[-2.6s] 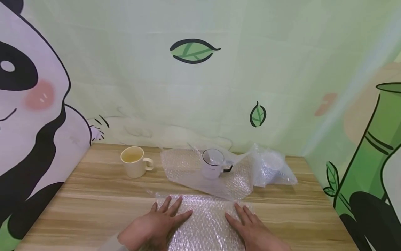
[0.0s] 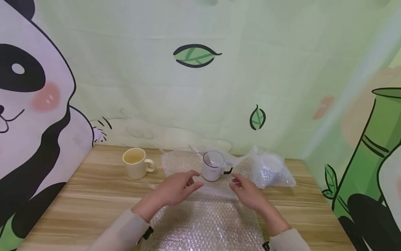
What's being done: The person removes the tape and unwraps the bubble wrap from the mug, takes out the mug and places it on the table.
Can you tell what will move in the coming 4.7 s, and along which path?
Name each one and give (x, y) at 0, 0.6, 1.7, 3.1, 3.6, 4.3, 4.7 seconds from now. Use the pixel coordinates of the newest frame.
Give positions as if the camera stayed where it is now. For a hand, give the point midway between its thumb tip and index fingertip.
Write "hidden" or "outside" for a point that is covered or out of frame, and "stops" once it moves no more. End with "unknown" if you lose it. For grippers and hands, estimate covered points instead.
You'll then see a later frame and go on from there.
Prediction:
left hand: (200, 175) (199, 171) (209, 161) stops
right hand: (226, 175) (227, 165) (227, 160) stops

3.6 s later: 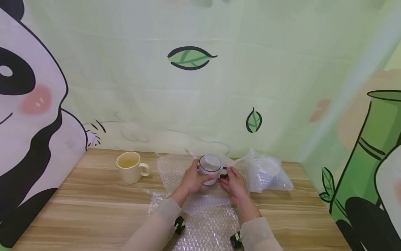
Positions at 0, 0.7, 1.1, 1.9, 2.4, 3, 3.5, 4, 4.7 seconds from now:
white mug with black rim and handle: (210, 169) (209, 169) (208, 170) (205, 171) (205, 173) (203, 174) (200, 173) (198, 172) (189, 173)
left hand: (206, 164) (205, 163) (205, 164) (202, 165) (202, 166) (200, 167) (197, 166) (194, 166) (187, 167)
right hand: (225, 165) (223, 164) (222, 164) (220, 165) (219, 166) (217, 168) (214, 166) (212, 162) (205, 168)

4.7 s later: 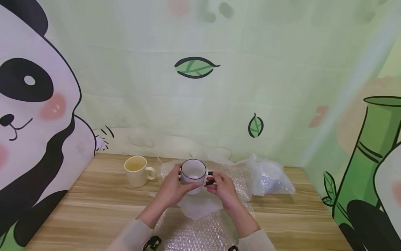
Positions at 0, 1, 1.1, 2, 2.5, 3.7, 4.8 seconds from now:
white mug with black rim and handle: (194, 176) (177, 176) (176, 176) (159, 182) (151, 186) (132, 193) (129, 192)
left hand: (191, 170) (177, 170) (176, 170) (163, 174) (155, 179) (135, 184) (134, 183)
right hand: (209, 171) (194, 172) (193, 172) (179, 176) (172, 180) (157, 187) (151, 190)

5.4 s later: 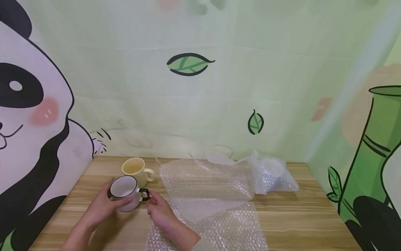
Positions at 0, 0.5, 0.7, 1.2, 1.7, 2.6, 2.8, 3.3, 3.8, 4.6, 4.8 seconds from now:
left hand: (130, 181) (129, 178) (135, 178) (156, 183) (168, 190) (175, 203) (177, 204) (183, 204) (184, 205) (182, 202) (180, 200)
right hand: (150, 193) (148, 192) (150, 192) (173, 181) (193, 175) (222, 168) (226, 164) (230, 159) (230, 158) (234, 149) (236, 147)

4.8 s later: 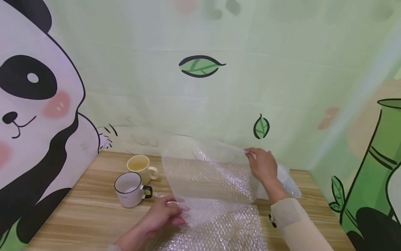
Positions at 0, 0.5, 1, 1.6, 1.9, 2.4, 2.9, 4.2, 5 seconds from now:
clear bubble wrap sheet: (211, 179) (212, 180) (215, 180) (221, 189) (219, 204) (214, 221) (211, 229) (208, 215) (207, 221)
left hand: (183, 200) (177, 197) (168, 197) (162, 206) (156, 221) (146, 245) (144, 249) (142, 235) (142, 243)
right hand: (241, 150) (248, 147) (257, 156) (265, 175) (264, 190) (261, 214) (257, 226) (254, 211) (252, 216)

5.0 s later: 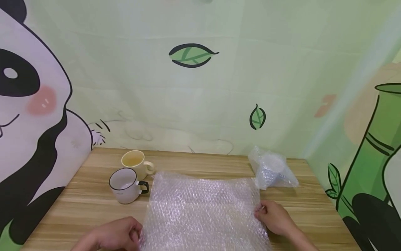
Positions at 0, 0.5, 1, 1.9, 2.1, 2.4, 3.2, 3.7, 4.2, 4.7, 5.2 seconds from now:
left hand: (140, 239) (140, 232) (143, 215) (183, 178) (193, 172) (209, 168) (235, 159) (241, 160) (247, 161) (254, 163) (258, 166)
right hand: (249, 207) (249, 200) (254, 199) (262, 190) (265, 187) (270, 181) (281, 169) (280, 166) (279, 162) stops

